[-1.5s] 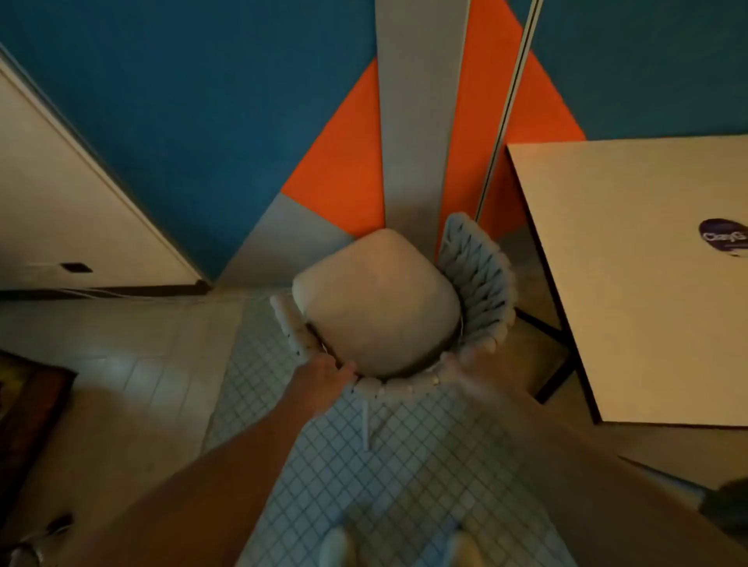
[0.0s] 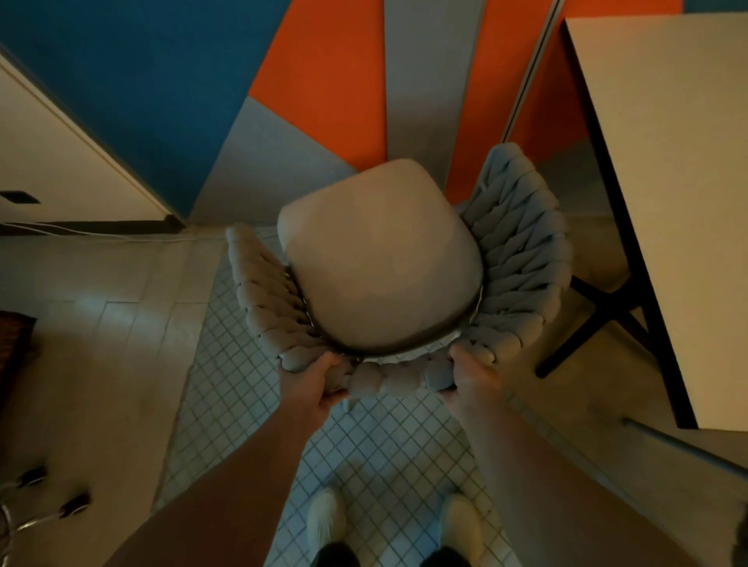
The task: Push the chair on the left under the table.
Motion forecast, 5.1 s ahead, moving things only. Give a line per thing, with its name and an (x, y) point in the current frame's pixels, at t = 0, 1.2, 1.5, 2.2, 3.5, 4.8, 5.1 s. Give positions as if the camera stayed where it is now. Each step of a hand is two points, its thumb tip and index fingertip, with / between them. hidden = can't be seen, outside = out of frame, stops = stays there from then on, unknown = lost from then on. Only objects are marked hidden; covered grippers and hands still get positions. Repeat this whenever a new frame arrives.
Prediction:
grey woven chair: (392, 269) (394, 277) (394, 275) (383, 273) (384, 261) (379, 247) (385, 244)
left hand: (340, 360)/(324, 348) (297, 350)/(276, 340) (282, 353)/(263, 342) (304, 359)/(296, 336) (274, 279)/(261, 251) (279, 229)/(293, 206) (284, 217)/(299, 193)
right hand: (441, 353)/(453, 357) (403, 383)/(420, 396) (414, 411)/(434, 402) (416, 405)/(409, 372) (324, 390)/(338, 354) (285, 334)/(303, 316) (286, 320)/(303, 310)

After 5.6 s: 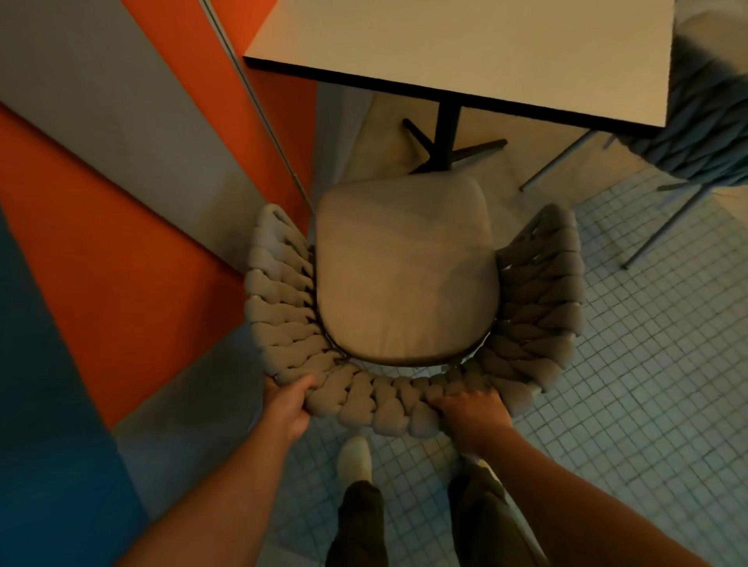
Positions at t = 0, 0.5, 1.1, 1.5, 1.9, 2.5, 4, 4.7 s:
grey woven chair: (409, 292) (399, 285) (399, 284) (399, 284) (393, 274) (399, 255) (404, 278) (406, 291)
left hand: (323, 379)/(296, 352) (290, 347)/(271, 325) (301, 354)/(266, 337) (313, 368)/(295, 349) (295, 353)/(287, 338) (302, 304)/(288, 294) (317, 350)/(278, 321) (314, 367)/(279, 334)
right hand: (448, 429)/(432, 402) (402, 412)/(394, 391) (403, 402)/(402, 403) (419, 387)/(420, 409) (402, 376)/(416, 385) (406, 332)/(413, 342) (432, 378)/(446, 377) (433, 395)/(447, 397)

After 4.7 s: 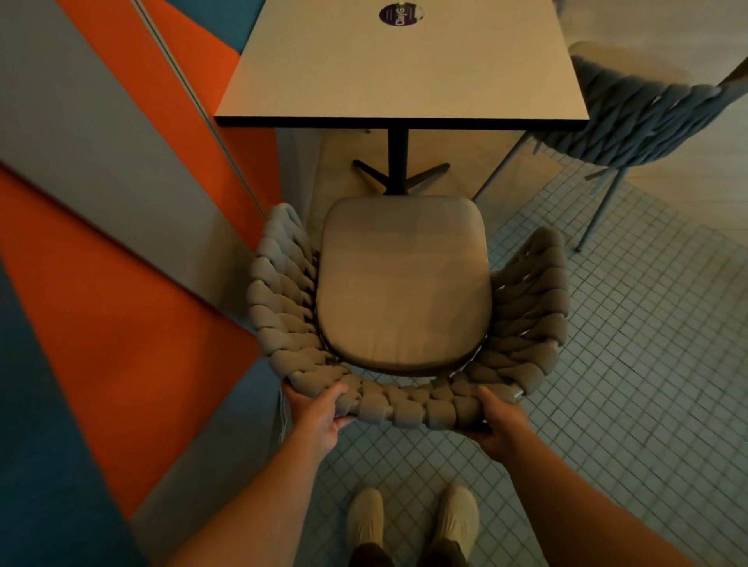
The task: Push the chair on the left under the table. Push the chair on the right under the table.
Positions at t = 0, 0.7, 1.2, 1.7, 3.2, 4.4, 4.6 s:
grey woven chair: (406, 304) (405, 302) (402, 283) stops
grey woven chair: (643, 105) (643, 105) (643, 105) (643, 105) (643, 105) (643, 105) (624, 85)
left hand: (350, 385)/(304, 363) (335, 392)/(299, 374) (341, 480)/(338, 441) (369, 446)/(367, 406) (747, 200)/(713, 191) (620, 55)/(583, 76) (594, 59)/(561, 79)
right hand: (468, 386)/(479, 387) (483, 394)/(499, 403) (447, 472)/(461, 425) (454, 471)/(468, 445) outside (711, 70)/(699, 103) (686, 83)/(673, 107)

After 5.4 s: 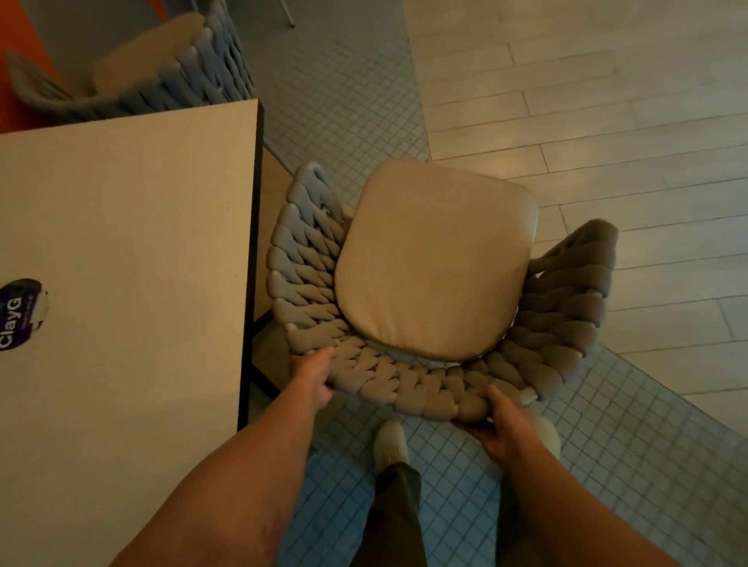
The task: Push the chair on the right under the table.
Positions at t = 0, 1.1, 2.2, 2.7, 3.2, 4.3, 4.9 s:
grey woven chair: (435, 281) (451, 275) (457, 270) (453, 266) (454, 260) (455, 275) (450, 273)
left hand: (340, 353)/(320, 345) (435, 383)/(383, 401) (483, 417)/(431, 389) (528, 403)/(465, 390) (554, 388)/(484, 381) (586, 393)/(509, 393) (592, 370)/(521, 381)
right hand: (477, 390)/(486, 392) (590, 319)/(597, 320) (540, 397)/(531, 364) (581, 371)/(560, 335) (588, 346)/(562, 320) (610, 344)/(566, 321) (607, 320)/(568, 300)

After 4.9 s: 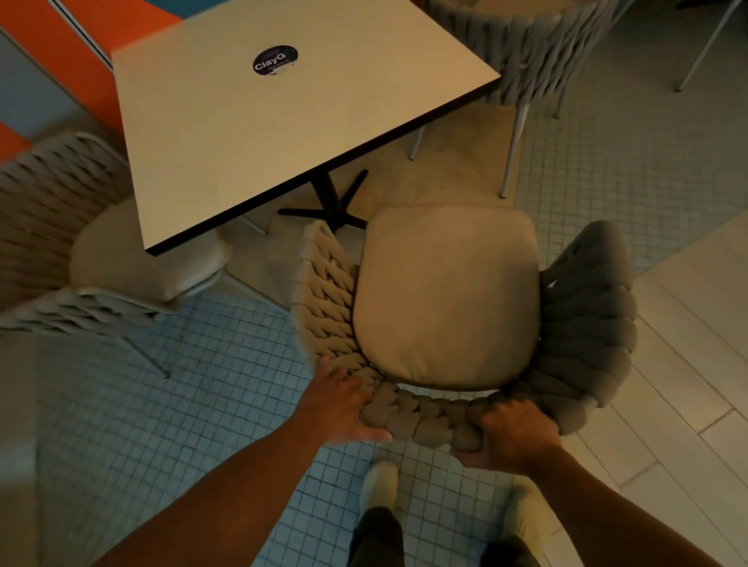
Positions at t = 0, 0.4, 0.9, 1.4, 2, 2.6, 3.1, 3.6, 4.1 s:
grey woven chair: (453, 316) (454, 310) (449, 308) (446, 310) (447, 309) (436, 308) (438, 304) (432, 312) (429, 315)
left hand: (393, 441)/(371, 400) (428, 446)/(396, 401) (440, 441)/(393, 398) (374, 406)/(358, 423) (405, 406)/(383, 395) (435, 414)/(406, 407) (448, 406)/(415, 406) (439, 432)/(406, 418) (441, 427)/(403, 426)
right hand: (452, 447)/(468, 418) (487, 440)/(495, 410) (494, 438)/(493, 401) (522, 407)/(533, 455) (508, 401)/(514, 403) (537, 371)/(540, 371) (556, 340)/(561, 347) (549, 364)/(558, 365) (546, 365)/(552, 369)

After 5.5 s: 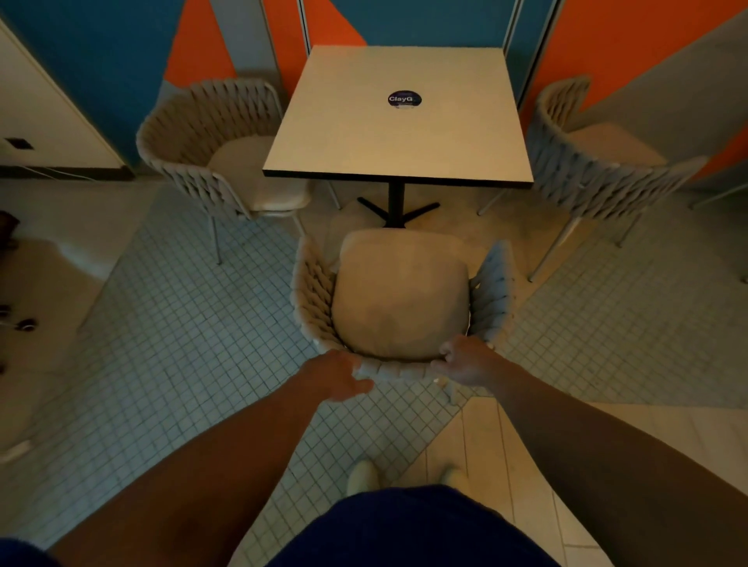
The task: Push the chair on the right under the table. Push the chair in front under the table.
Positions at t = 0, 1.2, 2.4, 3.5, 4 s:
left hand: (375, 385)/(357, 375) (479, 363)/(449, 344) (667, 248)/(628, 241) (579, 131)/(560, 146) (568, 144)/(558, 148)
right hand: (435, 362)/(456, 364) (525, 362)/(533, 351) (708, 254)/(703, 256) (629, 157)/(621, 180) (618, 166)/(618, 180)

